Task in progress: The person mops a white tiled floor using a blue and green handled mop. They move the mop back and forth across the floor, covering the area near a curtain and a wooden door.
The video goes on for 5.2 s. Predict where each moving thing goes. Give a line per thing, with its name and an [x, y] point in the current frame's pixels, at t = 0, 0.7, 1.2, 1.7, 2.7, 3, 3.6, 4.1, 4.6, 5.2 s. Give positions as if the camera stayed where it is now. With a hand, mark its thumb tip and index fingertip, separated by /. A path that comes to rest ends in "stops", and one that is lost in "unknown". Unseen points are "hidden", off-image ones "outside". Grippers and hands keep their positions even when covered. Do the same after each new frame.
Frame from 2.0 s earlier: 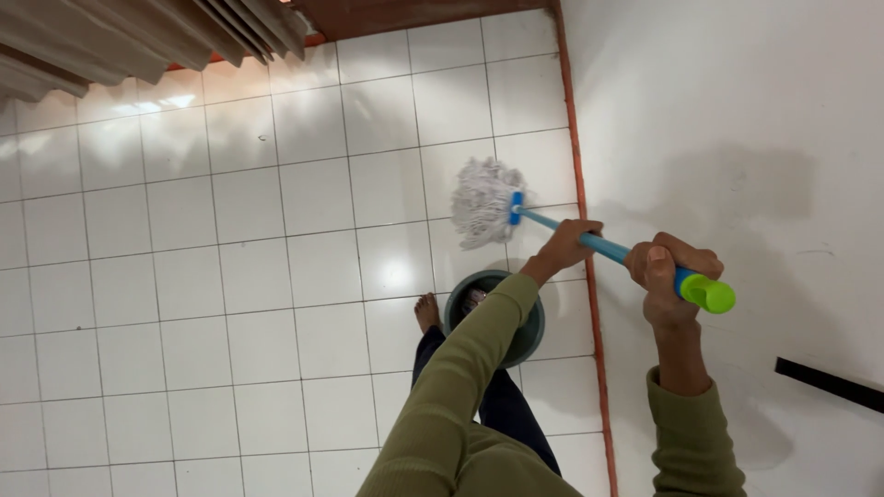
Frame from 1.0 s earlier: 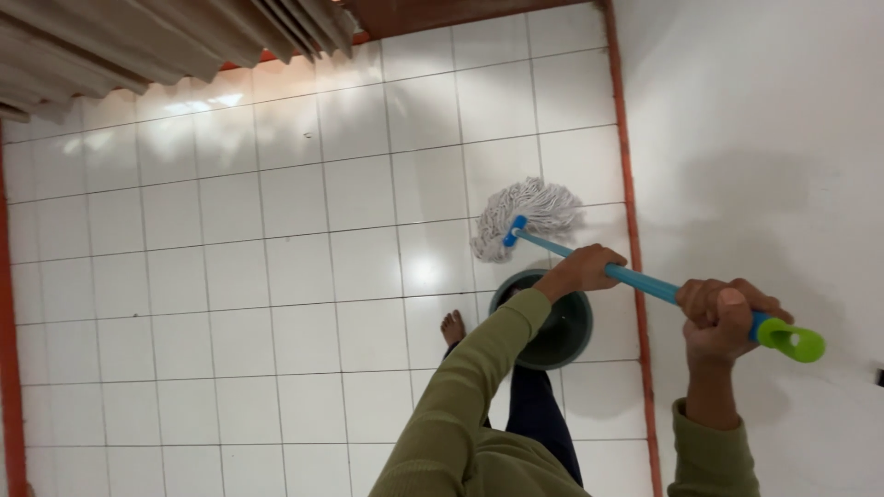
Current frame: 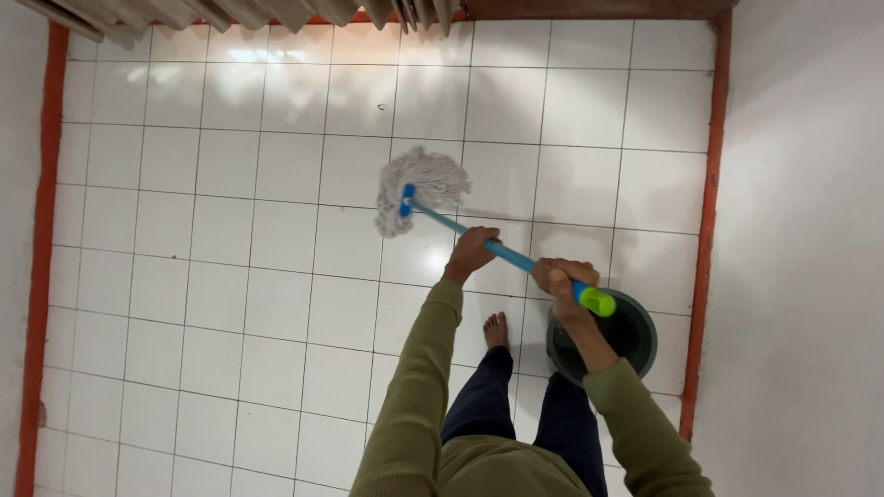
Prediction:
string mop with blue and green handle: [453, 226] [543, 250] [597, 273] [517, 257] [355, 223] [403, 237] [434, 241] [349, 184] [267, 164] [263, 200]
left hand: [497, 246]/[493, 248] [593, 270]/[597, 260] [655, 298]/[655, 298] [571, 284]/[575, 286] [415, 241]/[415, 231] [472, 255]/[478, 238] [507, 271]/[493, 273] [403, 224]/[411, 217] [341, 197]/[335, 189] [348, 220]/[345, 221]
right hand: [549, 263]/[554, 292] [714, 282]/[706, 318] [816, 341]/[802, 369] [666, 322]/[661, 348] [425, 245]/[435, 270] [500, 254]/[502, 284] [565, 283]/[563, 308] [404, 256]/[400, 277] [295, 203]/[294, 227] [280, 216]/[284, 244]

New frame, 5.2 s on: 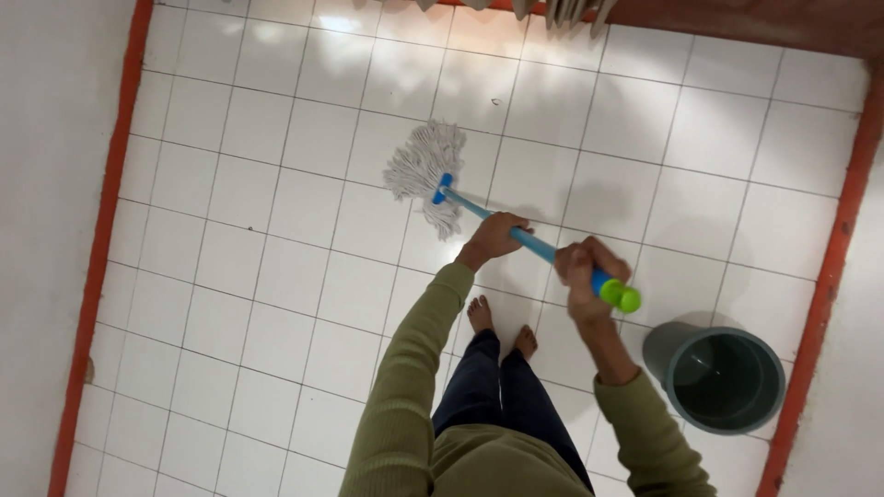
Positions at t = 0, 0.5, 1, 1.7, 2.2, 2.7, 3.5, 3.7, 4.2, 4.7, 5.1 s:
string mop with blue and green handle: [478, 210] [539, 272] [545, 271] [516, 259] [502, 260] [577, 287] [445, 239] [411, 229] [396, 245] [503, 285] [521, 296]
left hand: [529, 235]/[524, 236] [594, 280]/[597, 280] [603, 282]/[597, 284] [564, 277]/[564, 263] [550, 275]/[555, 253] [639, 306]/[625, 305] [499, 269]/[504, 259] [465, 258]/[471, 243] [450, 269]/[453, 260] [564, 302]/[552, 305] [588, 326]/[579, 328]
right hand: [577, 247]/[571, 277] [665, 285]/[658, 325] [692, 279]/[689, 318] [671, 297]/[659, 327] [622, 309]/[616, 336] [711, 303]/[694, 348] [558, 292]/[551, 325] [506, 277]/[500, 306] [491, 285]/[490, 316] [669, 321]/[658, 354] [720, 361]/[701, 379]

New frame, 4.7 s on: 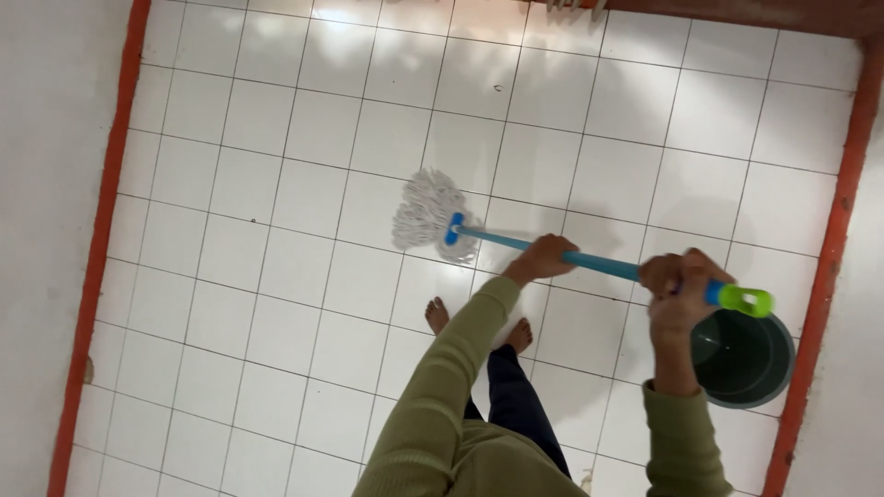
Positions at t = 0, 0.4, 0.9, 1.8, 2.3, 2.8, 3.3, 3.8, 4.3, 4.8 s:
string mop with blue and green handle: [517, 243] [535, 255] [418, 214] [322, 200] [348, 239] [300, 205] [245, 153] [254, 181] [289, 200] [254, 181]
left hand: [576, 264]/[564, 268] [601, 286]/[591, 289] [475, 246]/[476, 243] [393, 225]/[395, 218] [426, 259]/[435, 252] [368, 242]/[370, 244] [316, 189]/[322, 187] [334, 206]/[338, 196] [371, 218]/[357, 220] [326, 211]/[330, 209]
right hand: [690, 253]/[679, 287] [740, 295]/[721, 315] [552, 254]/[537, 277] [380, 218]/[377, 246] [418, 264]/[425, 287] [365, 262]/[366, 286] [276, 186]/[280, 213] [303, 176]/[307, 205] [364, 193]/[364, 212] [330, 199]/[328, 222]

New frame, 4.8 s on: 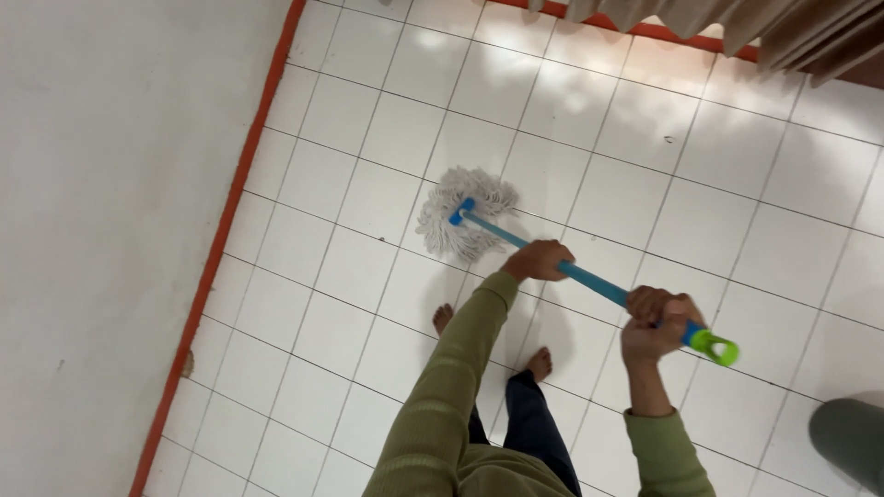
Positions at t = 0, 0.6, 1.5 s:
string mop with blue and green handle: [514, 240] [382, 184] [406, 242]
left hand: [568, 277]/[566, 273] [427, 222]/[429, 220] [482, 263]/[468, 265]
right hand: [682, 301]/[661, 322] [439, 241]/[435, 267] [496, 259]/[499, 277]

